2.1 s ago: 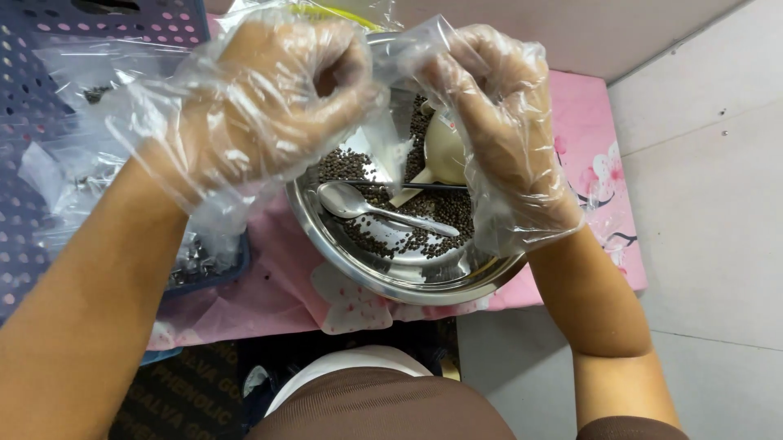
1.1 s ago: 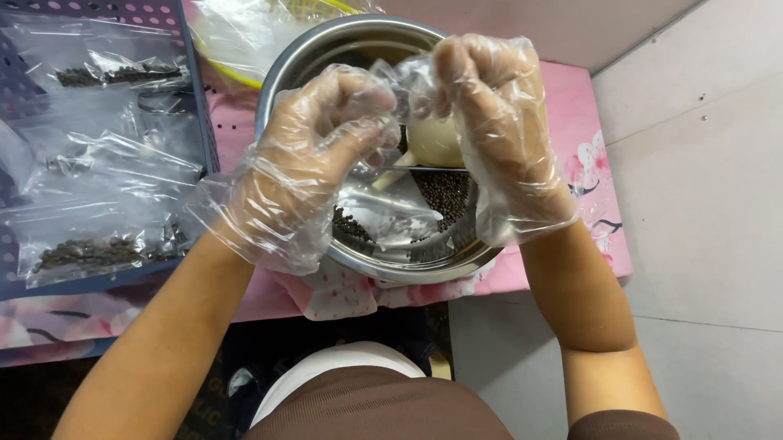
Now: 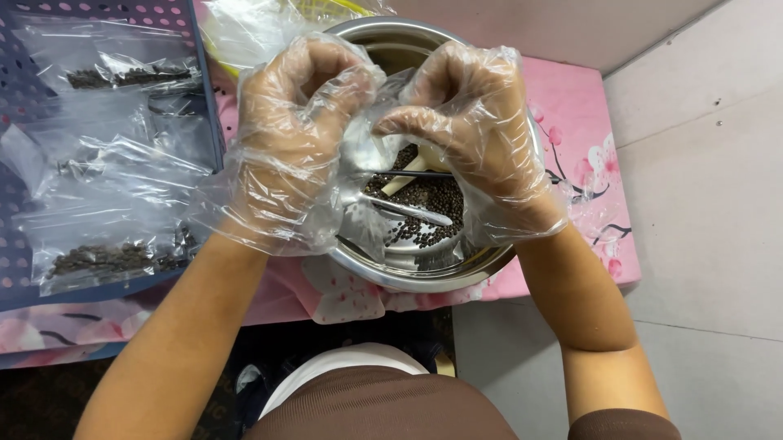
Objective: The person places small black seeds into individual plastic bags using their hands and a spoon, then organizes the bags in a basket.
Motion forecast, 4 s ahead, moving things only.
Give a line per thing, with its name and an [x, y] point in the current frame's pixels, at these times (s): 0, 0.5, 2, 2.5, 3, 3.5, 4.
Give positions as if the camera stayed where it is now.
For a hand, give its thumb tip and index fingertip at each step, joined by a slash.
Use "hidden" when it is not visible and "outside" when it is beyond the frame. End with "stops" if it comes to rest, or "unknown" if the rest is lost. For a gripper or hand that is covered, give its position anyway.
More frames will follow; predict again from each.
small clear zip bag for seeds: [377, 116] [373, 108] [356, 133] [359, 132] [351, 123] [345, 122] [317, 95]
empty clear plastic bag: [362, 214] [365, 218] [343, 217] [347, 213] [346, 212] [351, 217] [324, 187]
metal spoon: [387, 205] [387, 205] [387, 205] [387, 205] [387, 205] [390, 217] [437, 139]
left hand: [370, 75]/[367, 80] [346, 65]/[342, 77] [359, 116]/[347, 133] [334, 112]/[327, 138] [326, 103]/[313, 135] [312, 102]/[302, 136] [278, 64]/[268, 112]
right hand: [374, 124]/[421, 118] [392, 137]/[409, 65] [351, 174]/[358, 152] [372, 147]/[397, 141] [443, 184]/[447, 173] [406, 209]/[435, 188] [498, 132]/[459, 145]

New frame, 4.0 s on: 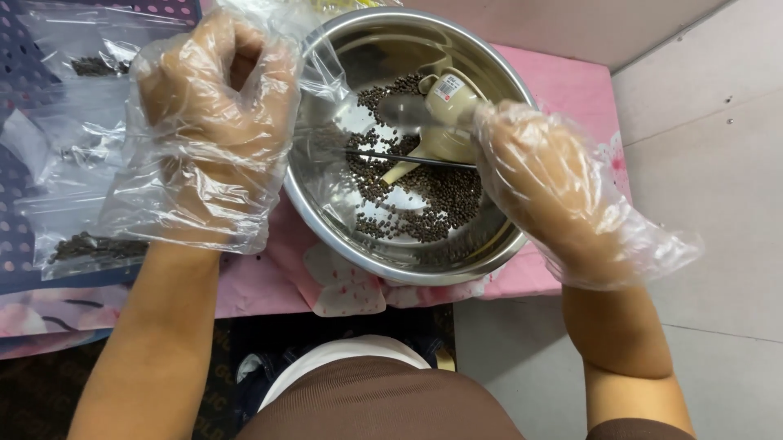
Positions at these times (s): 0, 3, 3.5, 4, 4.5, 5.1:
small clear zip bag for seeds: [318, 76] [308, 71] [354, 99] [353, 104] [355, 101] [387, 118]
empty clear plastic bag: [324, 171] [331, 182] [343, 189] [346, 191] [347, 193] hidden
metal spoon: [440, 119] [400, 154] [437, 89] [417, 91] [434, 94] [527, 190]
left hand: [278, 42]/[268, 92] [260, 43]/[254, 86] [322, 85]/[316, 123] [321, 91]/[330, 127] [317, 86]/[316, 132] [351, 107]/[350, 144]
right hand: [503, 119]/[463, 130] [443, 171]/[409, 158] [506, 116]/[473, 99] [469, 111]/[443, 87] [494, 119]/[462, 93] [568, 186]/[553, 182]

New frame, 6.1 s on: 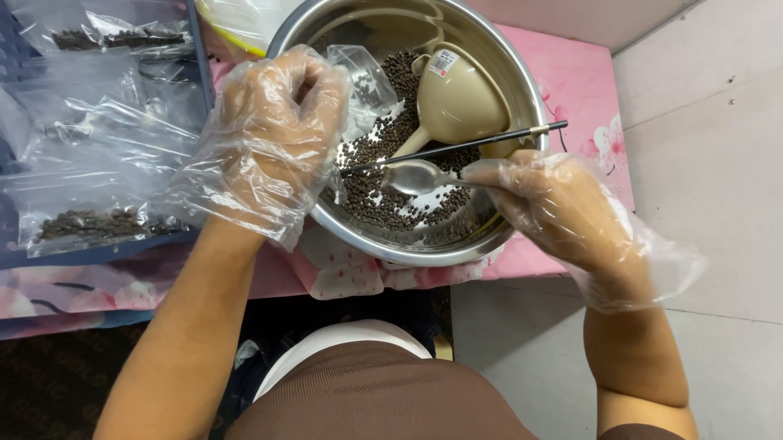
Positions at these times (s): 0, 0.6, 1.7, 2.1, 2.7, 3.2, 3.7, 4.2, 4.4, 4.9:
small clear zip bag for seeds: [363, 89] [350, 88] [350, 83] [346, 83] [354, 78] [368, 72] [396, 91] [390, 102] [391, 110] [388, 122]
empty clear plastic bag: hidden hidden hidden hidden hidden hidden hidden hidden [403, 22] [387, 38]
metal spoon: [447, 180] [422, 168] [414, 71] [422, 77] [332, 182] stops
left hand: [323, 79]/[322, 123] [306, 77]/[299, 117] [316, 82]/[322, 113] [311, 78]/[312, 115] [316, 75]/[326, 111] [378, 26]/outside [406, 27]/[402, 57] outside/[379, 34] outside/[370, 10] [359, 10]/[358, 56]
right hand: [486, 189]/[461, 177] [473, 174]/[448, 164] [492, 75]/[446, 69] [488, 90]/[454, 74] [392, 144]/[392, 129] [407, 27]/[396, 41] [432, 43]/[391, 26] [399, 127]/[359, 117] [443, 108]/[372, 85] [420, 105]/[377, 96]

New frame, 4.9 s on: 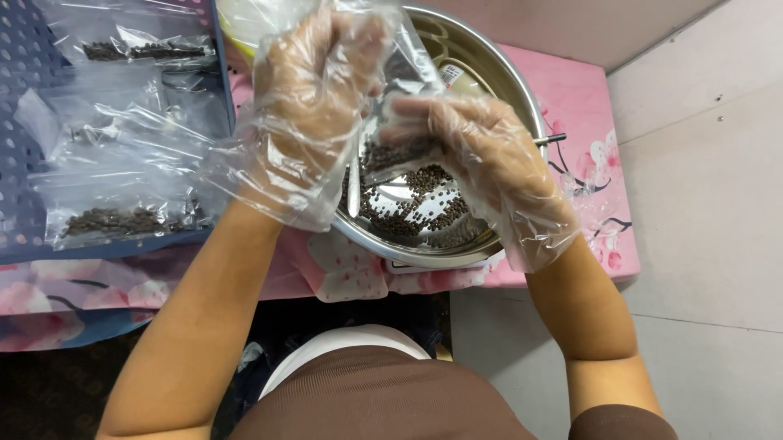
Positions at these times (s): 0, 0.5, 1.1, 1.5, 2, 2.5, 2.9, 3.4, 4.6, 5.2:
small clear zip bag for seeds: [401, 128] [398, 111] [395, 118] [389, 113] [395, 149] [440, 55] [416, 34] [405, 55] [404, 54] [395, 64]
empty clear plastic bag: [404, 51] [379, 44] [378, 45] [386, 51] [393, 95] [404, 156] [398, 165] [389, 172] [385, 149] [375, 163]
left hand: [380, 26]/[376, 68] [388, 107]/[382, 109] [390, 91]/[385, 104] [368, 53]/[370, 83] [438, 116]/[431, 40] [388, 105]/[371, 117] [395, 132]/[401, 153] [403, 88]/[401, 96] [386, 62]/[386, 86] [383, 38]/[373, 75]
right hand: [432, 113]/[391, 104] [437, 113]/[406, 90] [419, 109]/[396, 115] [416, 119]/[383, 108] [436, 130]/[354, 153] [497, 50]/[454, 43] [464, 31]/[412, 2] [438, 54]/[389, 28] [458, 55]/[428, 26] [408, 65]/[388, 64]

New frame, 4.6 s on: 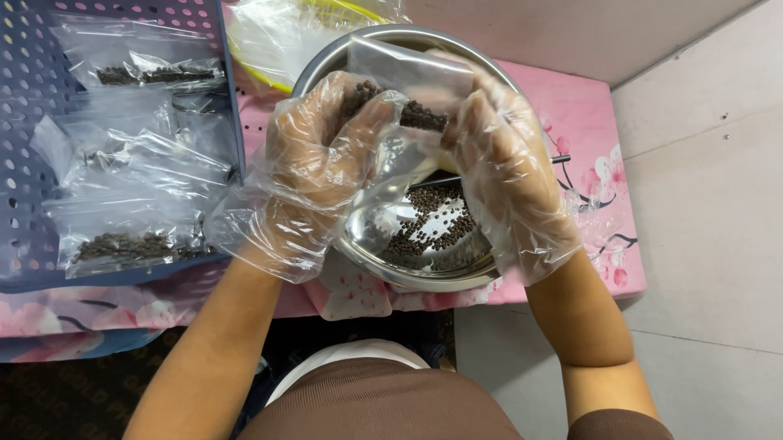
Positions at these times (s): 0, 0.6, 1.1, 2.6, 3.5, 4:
small clear zip bag for seeds: [410, 92] [401, 102] [401, 84] [402, 154] [379, 177] [375, 186]
empty clear plastic bag: [391, 183] [382, 198] [378, 191] [373, 64] [406, 73] [388, 101]
left hand: [393, 104]/[392, 121] [390, 81]/[380, 112] [393, 101]/[378, 98] [376, 87]/[390, 70] [387, 92]/[387, 63] [377, 95]/[357, 95]
right hand: [464, 96]/[434, 60] [414, 103]/[395, 99] [411, 98]/[382, 98] [412, 150]/[381, 144] [390, 182]/[369, 176] [387, 187]/[363, 191]

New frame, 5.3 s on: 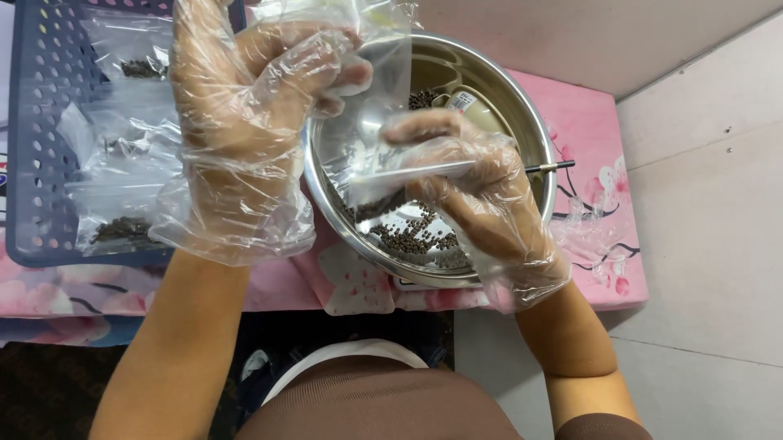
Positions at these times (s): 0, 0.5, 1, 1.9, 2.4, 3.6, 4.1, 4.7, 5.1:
small clear zip bag for seeds: [394, 189] [390, 159] [390, 145] [385, 140] [386, 145] [393, 129] [390, 131] [396, 122] [398, 123]
empty clear plastic bag: [367, 92] [396, 69] [402, 61] [399, 56] [390, 59] [369, 45] [381, 54] [390, 67] [399, 63]
left hand: [339, 38]/outside [374, 28]/outside [360, 30]/outside [351, 38]/outside [340, 17]/outside [389, 104]/outside [382, 103]/outside [390, 103]/outside [368, 101]/outside
right hand: [415, 175]/[387, 175] [409, 149]/[386, 156] [407, 123]/[393, 134] [406, 122]/[392, 132] [403, 126]/[395, 130] [418, 112]/[405, 92] [421, 111]/[396, 110] [429, 100]/[401, 103] [421, 116]/[400, 106]

